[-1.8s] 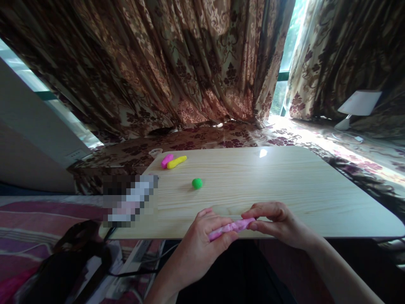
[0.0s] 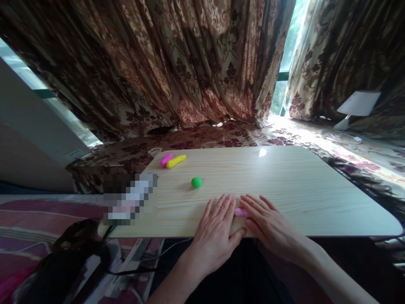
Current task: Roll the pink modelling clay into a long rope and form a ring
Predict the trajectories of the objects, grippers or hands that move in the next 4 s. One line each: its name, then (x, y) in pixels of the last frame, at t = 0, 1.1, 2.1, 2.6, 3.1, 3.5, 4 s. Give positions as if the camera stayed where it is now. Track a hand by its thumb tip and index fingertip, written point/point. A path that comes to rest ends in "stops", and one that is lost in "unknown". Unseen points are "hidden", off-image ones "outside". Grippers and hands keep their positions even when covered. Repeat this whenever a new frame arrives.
light pink modelling clay rope: (239, 212) (240, 207) (228, 208) (226, 217) (229, 209) (229, 208) (227, 216)
left hand: (244, 235)/(240, 203) (243, 236)/(237, 204) (220, 226)/(225, 205) (223, 226)/(228, 206) (224, 227)/(227, 205) (225, 227)/(227, 204) (231, 218)/(230, 196)
right hand: (251, 225)/(240, 204) (249, 230)/(243, 204) (237, 233)/(230, 207) (238, 239)/(229, 210) (238, 234)/(229, 207) (238, 231)/(231, 206) (243, 217)/(237, 196)

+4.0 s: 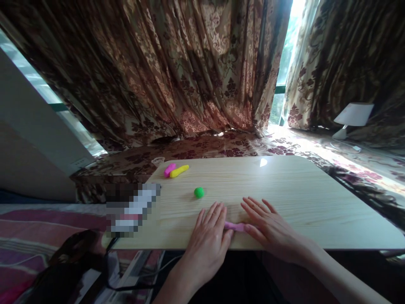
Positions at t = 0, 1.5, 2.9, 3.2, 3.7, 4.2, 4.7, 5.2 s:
light pink modelling clay rope: (230, 226) (254, 214) (236, 222) (234, 221) (234, 220) (240, 219) stops
left hand: (234, 228)/(233, 206) (261, 207)/(250, 191) (226, 224)/(230, 219) (225, 224)/(230, 219) (229, 224)/(233, 213) (243, 221)/(245, 219) stops
right hand: (246, 228)/(240, 206) (282, 215)/(277, 202) (244, 224)/(240, 220) (243, 223)/(242, 224) (245, 219)/(242, 223) (248, 222)/(244, 221) (253, 222)/(246, 218) (252, 223)/(247, 220)

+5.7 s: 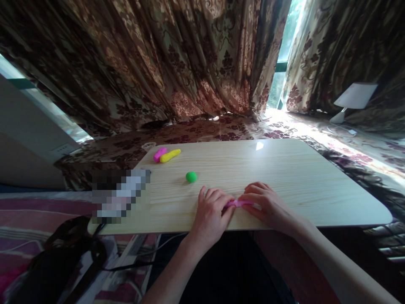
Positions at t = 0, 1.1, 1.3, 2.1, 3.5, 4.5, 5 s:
light pink modelling clay rope: (233, 203) (233, 204) (233, 203) (233, 202) (232, 203) (224, 205) (224, 205)
left hand: (234, 206)/(238, 201) (233, 205)/(236, 206) (233, 207)/(237, 204) (236, 205)/(239, 203) (214, 207)/(217, 204) (217, 208)/(219, 202) (217, 207)/(220, 206)
right hand: (245, 206)/(239, 203) (248, 205)/(242, 204) (252, 205)/(245, 201) (246, 205)/(241, 203) (253, 203)/(247, 202) (226, 206)/(222, 204) (224, 208)/(221, 204)

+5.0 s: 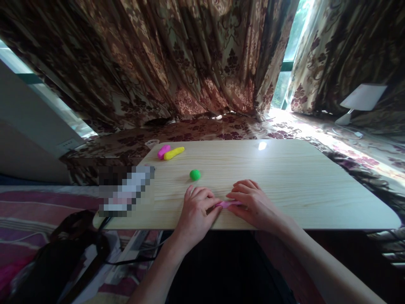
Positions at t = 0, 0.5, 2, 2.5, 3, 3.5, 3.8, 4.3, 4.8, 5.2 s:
light pink modelling clay rope: (229, 203) (229, 203) (236, 202) (238, 201) (239, 200) (243, 198) (240, 199) stops
left hand: (222, 206)/(225, 205) (224, 207)/(226, 202) (238, 205)/(239, 201) (239, 202)/(240, 203) (242, 202)/(244, 199) (245, 200)/(247, 198) (241, 200)/(242, 199) (240, 200)/(241, 199) (237, 198)/(239, 198) (237, 202)/(239, 193)
right hand: (229, 206)/(226, 202) (231, 205)/(225, 202) (244, 205)/(238, 202) (248, 204)/(244, 203) (254, 202)/(249, 199) (259, 200)/(253, 197) (257, 200)/(251, 198) (254, 202)/(245, 194) (248, 202)/(241, 195) (250, 201)/(242, 194)

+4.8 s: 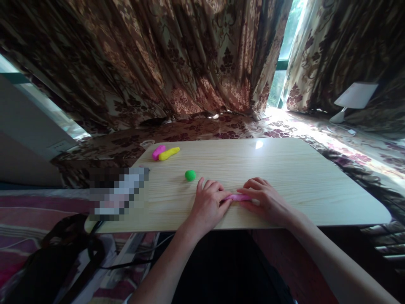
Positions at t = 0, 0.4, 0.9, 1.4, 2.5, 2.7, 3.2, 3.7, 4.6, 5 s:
light pink modelling clay rope: (234, 197) (234, 196) (233, 207) (224, 205) (231, 209) (230, 209) (229, 209) (230, 206) (229, 208) (230, 216)
left hand: (232, 198)/(234, 198) (231, 202)/(234, 193) (225, 228)/(232, 207) (214, 210)/(220, 207) (193, 211)/(196, 203) (181, 211)/(184, 202) (179, 209)/(183, 199) (182, 208)/(186, 198) (187, 210)/(191, 200) (187, 208)/(190, 199)
right hand: (243, 201)/(236, 195) (245, 201)/(237, 194) (251, 220)/(234, 206) (225, 223)/(224, 195) (207, 237)/(205, 202) unknown

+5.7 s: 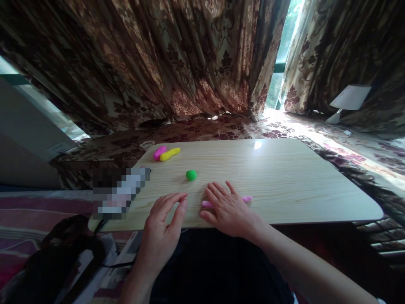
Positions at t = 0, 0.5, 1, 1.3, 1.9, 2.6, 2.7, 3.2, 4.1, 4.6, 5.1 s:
light pink modelling clay rope: (227, 201) (227, 199) (231, 201) (234, 199) (235, 201) (236, 205) (236, 202) (237, 202) (236, 204) (237, 210) (238, 210)
left hand: (186, 205)/(189, 195) (199, 200)/(204, 190) (212, 206)/(216, 205) (218, 198)/(222, 189) (242, 221)/(237, 195) (245, 232)/(239, 201) (244, 225)/(238, 196) (245, 229)/(239, 199) (244, 230)/(240, 200) (245, 239)/(241, 204) (245, 241)/(241, 206)
right hand: (201, 218)/(205, 192) (206, 208)/(206, 186) (251, 201)/(242, 194) (255, 203)/(244, 188) (247, 217)/(235, 198) (249, 226)/(238, 202) (246, 218)/(236, 196) (246, 218)/(236, 196) (244, 223)/(235, 197) (247, 230)/(236, 203) (248, 232)/(237, 205)

